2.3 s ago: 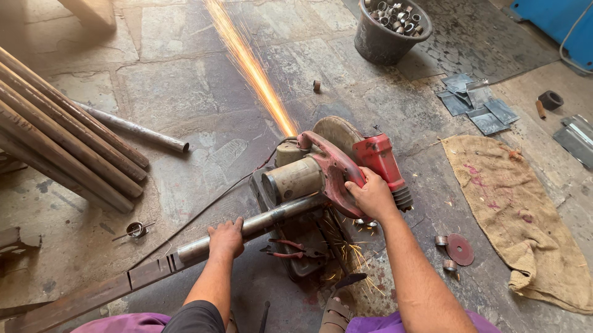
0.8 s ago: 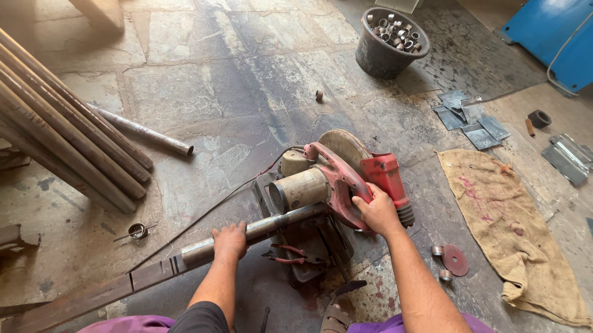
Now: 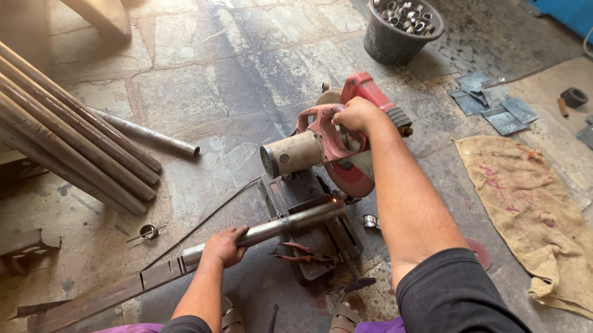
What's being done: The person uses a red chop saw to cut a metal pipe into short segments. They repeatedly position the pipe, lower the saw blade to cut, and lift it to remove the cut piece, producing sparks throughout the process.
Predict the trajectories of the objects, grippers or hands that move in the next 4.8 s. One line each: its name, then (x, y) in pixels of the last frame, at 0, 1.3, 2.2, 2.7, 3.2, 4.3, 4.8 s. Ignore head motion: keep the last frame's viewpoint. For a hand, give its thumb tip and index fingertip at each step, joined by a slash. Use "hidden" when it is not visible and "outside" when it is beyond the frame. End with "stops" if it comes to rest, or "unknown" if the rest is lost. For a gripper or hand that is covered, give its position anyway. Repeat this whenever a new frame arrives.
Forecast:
red chop saw: (332, 141) (327, 133) (327, 144) (332, 157) stops
left hand: (244, 248)/(246, 227) (248, 242)/(256, 221) (254, 241)/(251, 222) (252, 240)/(251, 220) (254, 240)/(251, 220) (251, 239)/(250, 219) (246, 241)/(250, 219)
right hand: (336, 123)/(341, 125) (328, 113)/(335, 116) (337, 131)/(339, 135) (343, 149)/(344, 149) stops

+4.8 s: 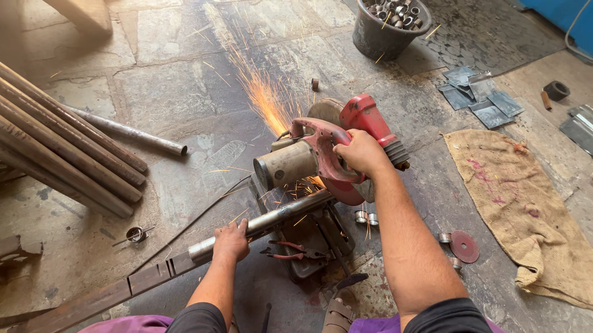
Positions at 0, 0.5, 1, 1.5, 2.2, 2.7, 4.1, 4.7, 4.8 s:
red chop saw: (326, 157) (327, 158) (327, 159) (327, 161) (327, 165) (328, 166) (329, 172) stops
right hand: (336, 149)/(340, 147) (337, 152)/(340, 149) (338, 154)/(342, 152) (338, 158)/(341, 154) (339, 164)/(343, 154) (342, 168)/(346, 157) (343, 179)/(349, 167) (344, 183)/(349, 171) (344, 184)/(350, 171)

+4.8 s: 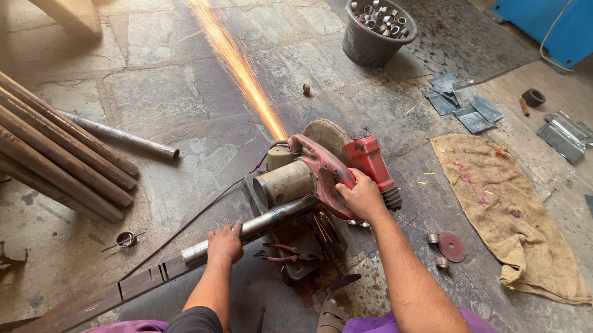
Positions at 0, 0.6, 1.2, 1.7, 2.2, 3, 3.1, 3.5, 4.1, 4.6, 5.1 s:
red chop saw: (322, 177) (323, 178) (324, 179) (323, 163) (312, 134) stops
shiny metal pipe: (253, 227) (253, 227) (254, 226) (255, 226) (242, 220) (264, 233) (258, 228) (256, 223) (262, 226) (264, 213) (295, 229)
left hand: (236, 244)/(239, 221) (240, 244)/(240, 221) (241, 244)/(241, 222) (232, 248)/(225, 230) (220, 247)/(214, 225) (230, 249)/(237, 228) (223, 246)/(229, 226) (228, 243)/(230, 223) (222, 235)/(235, 218) (230, 222)/(239, 216) (257, 240)/(270, 224)
right hand: (337, 187)/(343, 174) (338, 188)/(344, 175) (342, 190)/(347, 177) (335, 161)/(337, 156) (312, 112)/(318, 115) (312, 110)/(319, 113) (313, 111)/(320, 115) stops

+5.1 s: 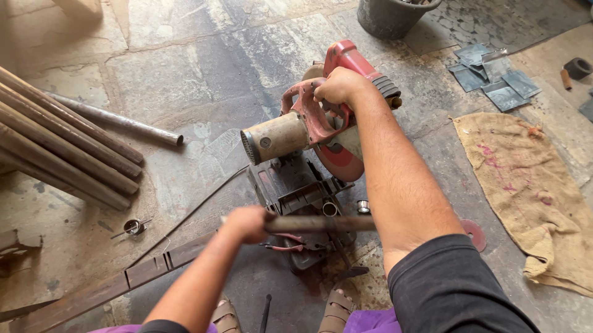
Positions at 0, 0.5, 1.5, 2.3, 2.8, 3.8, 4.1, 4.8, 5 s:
red chop saw: (315, 120) (314, 122) (316, 120) (314, 122) (314, 124) (320, 144) stops
shiny metal pipe: (301, 224) (286, 217) (317, 235) (268, 213) stops
left hand: (261, 235)/(275, 218) (257, 229)/(265, 220) (297, 249)/(292, 229) (241, 235)/(241, 213) stops
right hand: (319, 99)/(325, 101) (318, 101)/(325, 101) (322, 99)/(326, 103) (322, 102)/(327, 106) (324, 104)/(329, 109) (331, 136)/(333, 134) stops

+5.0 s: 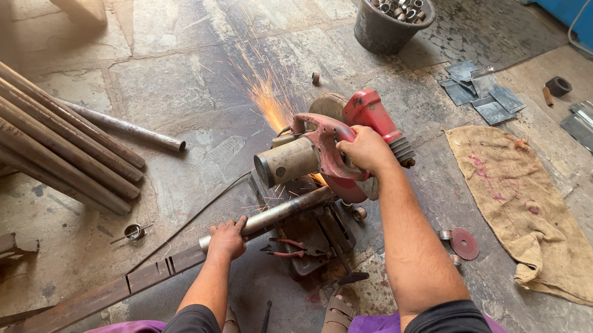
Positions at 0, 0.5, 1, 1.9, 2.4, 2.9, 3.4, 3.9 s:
red chop saw: (328, 154) (328, 154) (329, 155) (329, 159) (329, 162) (329, 164) (328, 167) (329, 170)
right hand: (338, 146)/(342, 142) (339, 147)/(343, 144) (340, 150)/(345, 147) (341, 155)/(344, 152) (342, 161)/(346, 154) (343, 167)/(348, 156) (345, 173)/(350, 160) (346, 178)/(352, 165)

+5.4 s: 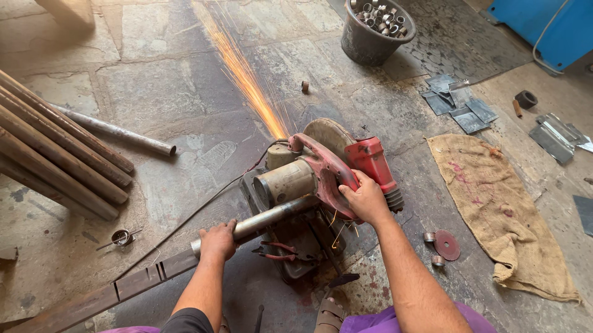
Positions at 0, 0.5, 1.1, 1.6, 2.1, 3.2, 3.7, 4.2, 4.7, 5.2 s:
red chop saw: (322, 177) (324, 176) (327, 162) (318, 131) (315, 132) (315, 139) (318, 153) (318, 155) stops
shiny metal pipe: (256, 223) (258, 222) (263, 220) (263, 218) (295, 234) (267, 216) stops
left hand: (235, 244)/(234, 219) (230, 240)/(235, 219) (233, 244)/(228, 225) (229, 240)/(230, 220) (253, 242)/(262, 222) (241, 237)/(238, 217) stops
right hand: (341, 187)/(346, 174) (342, 188)/(347, 175) (341, 160)/(343, 157) (319, 109)/(329, 111) (317, 111)/(324, 112) (324, 125)/(327, 129) (328, 145)/(329, 147) (329, 149)/(330, 148) stops

